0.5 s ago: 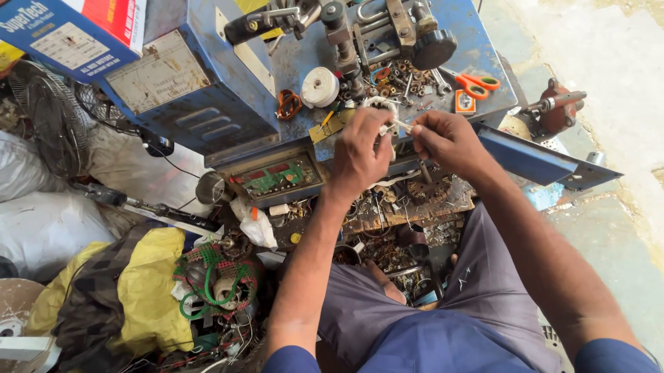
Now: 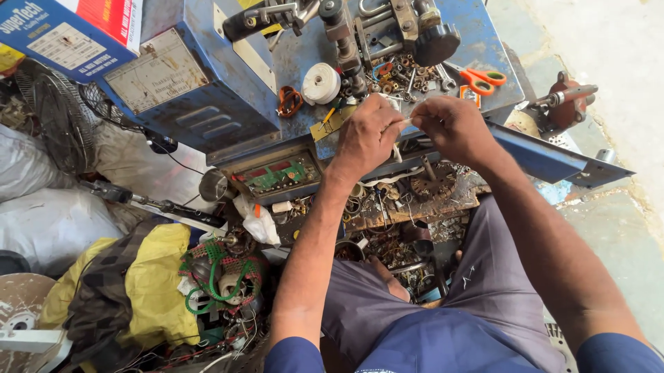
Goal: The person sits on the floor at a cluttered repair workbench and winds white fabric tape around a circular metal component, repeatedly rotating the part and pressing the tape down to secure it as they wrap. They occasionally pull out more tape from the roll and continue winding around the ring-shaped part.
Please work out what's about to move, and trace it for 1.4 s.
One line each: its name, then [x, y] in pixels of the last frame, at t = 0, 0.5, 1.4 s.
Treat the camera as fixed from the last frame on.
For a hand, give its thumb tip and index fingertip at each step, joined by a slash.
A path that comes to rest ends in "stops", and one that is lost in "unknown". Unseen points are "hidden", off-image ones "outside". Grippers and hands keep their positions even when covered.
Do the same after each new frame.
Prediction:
short white strip of tape: [406, 121] [528, 64] hidden
left hand: [402, 124]/[399, 115] [395, 121]/[391, 123] [403, 162]/[401, 155]
right hand: [416, 122]/[416, 119] [460, 87]/[466, 78] [419, 143]/[417, 133]

